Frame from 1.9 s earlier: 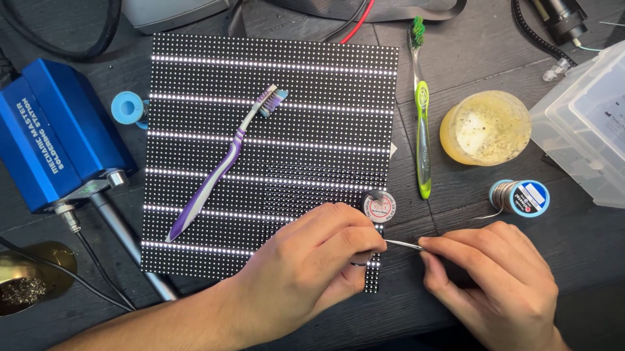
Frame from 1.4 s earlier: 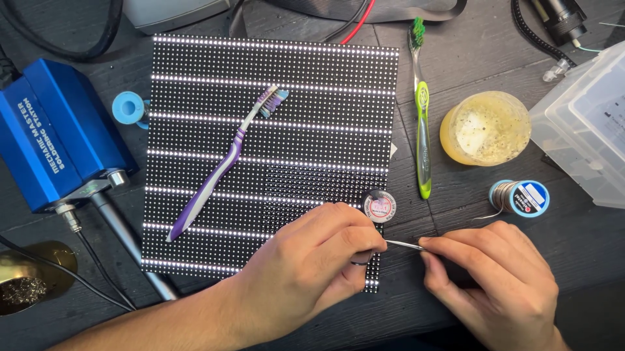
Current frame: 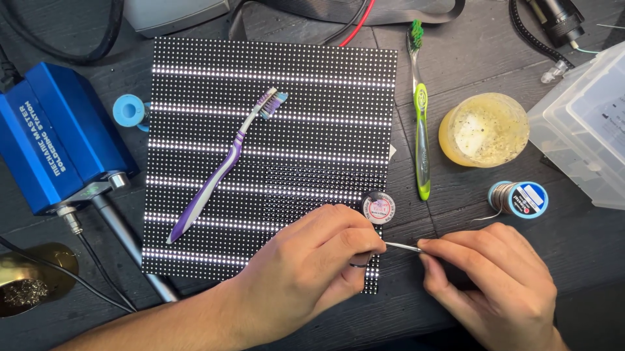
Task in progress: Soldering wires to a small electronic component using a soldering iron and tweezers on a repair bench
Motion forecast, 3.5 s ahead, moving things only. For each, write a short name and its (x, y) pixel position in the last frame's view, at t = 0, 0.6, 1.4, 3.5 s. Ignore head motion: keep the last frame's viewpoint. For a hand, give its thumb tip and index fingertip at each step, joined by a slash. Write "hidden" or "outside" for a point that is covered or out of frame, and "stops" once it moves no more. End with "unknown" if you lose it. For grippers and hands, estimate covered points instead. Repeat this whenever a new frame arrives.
straight metal tweezers: (421, 251) (422, 251) (446, 242) outside
curved-tip metal tweezers: (361, 265) (362, 265) (348, 235) outside
small round tin with red and white label: (378, 208) (378, 208) (378, 208) outside
left hand: (364, 256)/(378, 247) (365, 254)/(380, 247) (363, 248)/(374, 238) outside
right hand: (422, 251)/(426, 245) (423, 252)/(427, 246) (441, 244)/(453, 236) outside

